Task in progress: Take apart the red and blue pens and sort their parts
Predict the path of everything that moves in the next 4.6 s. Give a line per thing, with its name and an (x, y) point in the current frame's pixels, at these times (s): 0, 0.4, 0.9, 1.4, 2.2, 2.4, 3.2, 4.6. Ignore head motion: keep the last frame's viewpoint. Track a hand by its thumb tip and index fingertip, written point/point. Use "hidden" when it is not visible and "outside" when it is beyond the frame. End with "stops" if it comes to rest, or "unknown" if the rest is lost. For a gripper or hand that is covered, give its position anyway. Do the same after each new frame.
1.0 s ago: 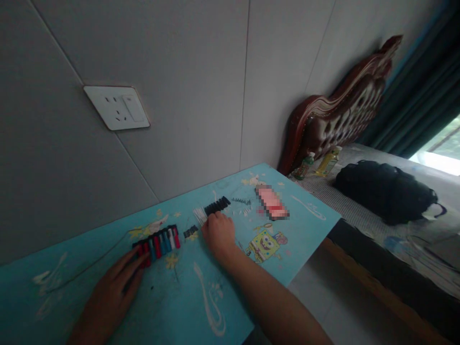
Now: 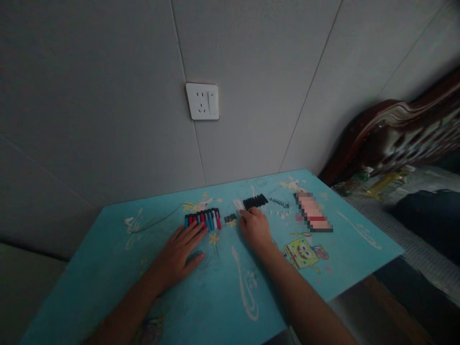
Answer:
left hand: (202, 255)/(208, 231) (202, 255)/(208, 231) (197, 260)/(202, 256) (212, 283)/(206, 287) (211, 283)/(205, 289) (211, 282)/(205, 288) (211, 282)/(205, 288) (199, 256)/(205, 243)
right hand: (244, 218)/(242, 215) (243, 218)/(242, 217) (232, 233)/(224, 232) (217, 264)/(210, 270) (217, 265)/(210, 267) (217, 265)/(210, 267) (217, 264)/(211, 266) (224, 223)/(222, 221)

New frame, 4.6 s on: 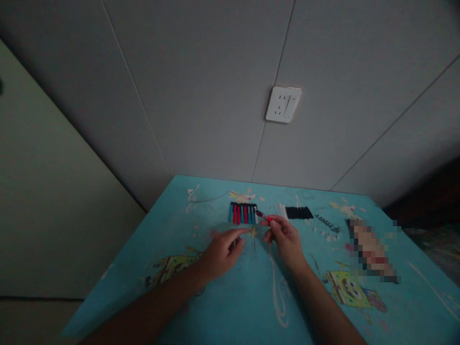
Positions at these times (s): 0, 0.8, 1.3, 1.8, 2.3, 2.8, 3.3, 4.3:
red pen barrel: (264, 217) (242, 244) (245, 236) (247, 242) (247, 242) (247, 244) (245, 243) (241, 238)
left hand: (244, 242)/(249, 232) (247, 248)/(249, 244) (245, 244)/(246, 237) (247, 248)/(251, 242) (248, 247)/(251, 242) (248, 249)/(251, 243) (247, 247)/(249, 243) (241, 244)/(245, 236)
right hand: (273, 222)/(268, 219) (265, 233)/(260, 228) (321, 230)/(321, 228) (305, 223)/(304, 222) (267, 234)/(264, 232) (265, 238)/(261, 234) (263, 240)/(257, 235) (285, 225)/(286, 228)

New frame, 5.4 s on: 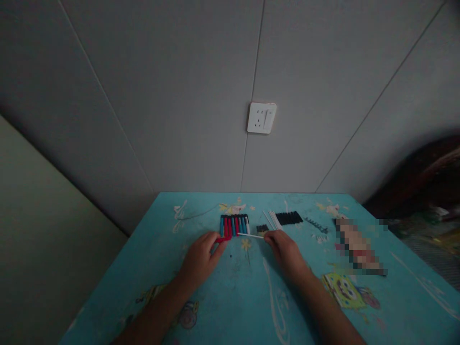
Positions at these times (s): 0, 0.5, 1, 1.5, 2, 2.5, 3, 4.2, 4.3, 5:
red pen barrel: (221, 240) (224, 245) (234, 254) hidden hidden hidden hidden hidden hidden hidden
white pen refill: (252, 236) (247, 243) (244, 253) (243, 256) (236, 248) (237, 248) (237, 250) (239, 256) (239, 258) (243, 246)
left hand: (225, 243)/(223, 245) (229, 248)/(226, 250) (231, 259)/(240, 251) (234, 262)/(242, 254) (232, 255)/(231, 262) (233, 256)/(234, 257) (234, 256)/(236, 255) (235, 262)/(237, 259) (235, 262)/(237, 262) (228, 251)/(229, 249)
right hand: (269, 239)/(266, 240) (263, 244)/(260, 244) (256, 254)/(250, 251) (254, 258)/(250, 254) (271, 231)/(269, 228) (272, 230)/(271, 232) (271, 231)/(268, 231) (252, 258)/(247, 253) (250, 261)/(245, 256) (260, 246)/(256, 246)

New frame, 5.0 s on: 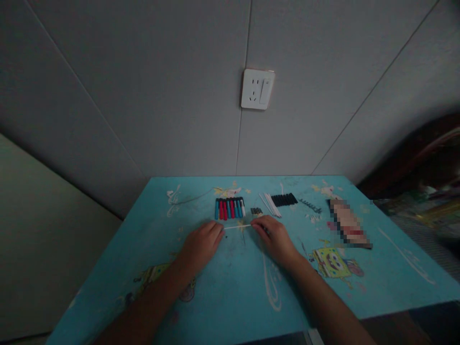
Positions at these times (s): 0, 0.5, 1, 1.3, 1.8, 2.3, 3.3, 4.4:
white pen refill: (238, 227) (238, 226) (236, 237) (234, 234) (233, 232) (235, 235) (234, 233) hidden
black pen grip section: hidden hidden hidden (274, 199) (274, 199) (275, 200) (270, 204) (235, 236)
left hand: (223, 233)/(225, 230) (223, 233)/(227, 221) (235, 243)/(238, 239) (232, 240)/(236, 237) (230, 238)/(235, 237) (232, 240)/(236, 239) (230, 238)/(235, 237) (235, 246)/(237, 235)
right hand: (255, 227)/(250, 227) (255, 226)/(250, 227) (240, 243)/(236, 236) (269, 211)/(266, 208) (281, 207)/(281, 204) (278, 205)/(279, 204) (275, 207)/(274, 208) (245, 237)/(243, 228)

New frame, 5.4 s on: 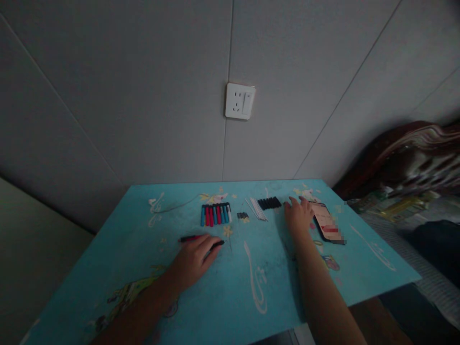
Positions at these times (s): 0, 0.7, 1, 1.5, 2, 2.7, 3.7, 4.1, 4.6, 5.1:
red pen barrel: (190, 238) (190, 238) (190, 238) (190, 238) (190, 238) (190, 238) (190, 238) (197, 238) (201, 232) (201, 232)
white pen refill: hidden hidden hidden hidden hidden hidden hidden (210, 239) (219, 231) (219, 228)
black pen grip section: (217, 244) (216, 244) (215, 243) (217, 244) (217, 247) (218, 247) (216, 248) (223, 237) (234, 228) (234, 227)
silver pen tip: hidden hidden (247, 219) (225, 240) (224, 244) (225, 245) (223, 247) hidden hidden hidden
left hand: (218, 249)/(223, 242) (218, 248)/(223, 242) (217, 246)/(221, 243) (218, 249)/(222, 243) (220, 251)/(222, 246) (220, 252)/(222, 246) (216, 249)/(221, 242) (197, 230)/(201, 224) (206, 236)/(204, 235) (206, 234)/(204, 234)
right hand: (290, 204)/(292, 198) (288, 201)/(287, 201) (253, 216)/(250, 216) (229, 241)/(227, 239) (228, 244)/(226, 247) (228, 244)/(227, 248) (226, 251)/(222, 250) (233, 238)/(229, 238) (243, 230)/(239, 228) (243, 229)/(239, 227)

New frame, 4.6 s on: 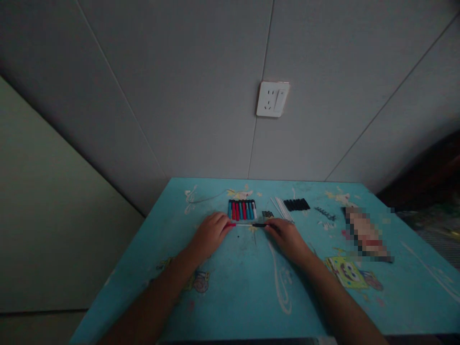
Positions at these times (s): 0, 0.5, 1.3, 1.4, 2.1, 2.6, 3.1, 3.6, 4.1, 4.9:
red pen barrel: (228, 224) (228, 224) (236, 232) (236, 233) (240, 236) (240, 236) (240, 236) (243, 232) (239, 230) (289, 217)
black pen grip section: (259, 225) (260, 224) (250, 232) (251, 233) (254, 236) (252, 235) (252, 237) (263, 226) (259, 232) hidden
silver pen tip: hidden hidden (260, 232) (260, 233) hidden hidden (261, 237) (272, 224) hidden hidden
left hand: (233, 228)/(231, 227) (233, 227)/(231, 226) (240, 236)/(239, 235) (240, 237)/(239, 236) (242, 239)/(241, 238) (243, 240)/(242, 239) (243, 239)/(247, 237) (235, 231)/(245, 228) (224, 221)/(237, 231) (241, 230)/(243, 236)
right hand: (269, 228)/(264, 225) (269, 227)/(264, 224) (260, 235)/(255, 232) (260, 235)/(256, 233) (260, 233)/(259, 241) (261, 235)/(258, 233) (257, 242)/(253, 235) (266, 229)/(263, 226) (262, 236)/(257, 232) (295, 209)/(286, 230)

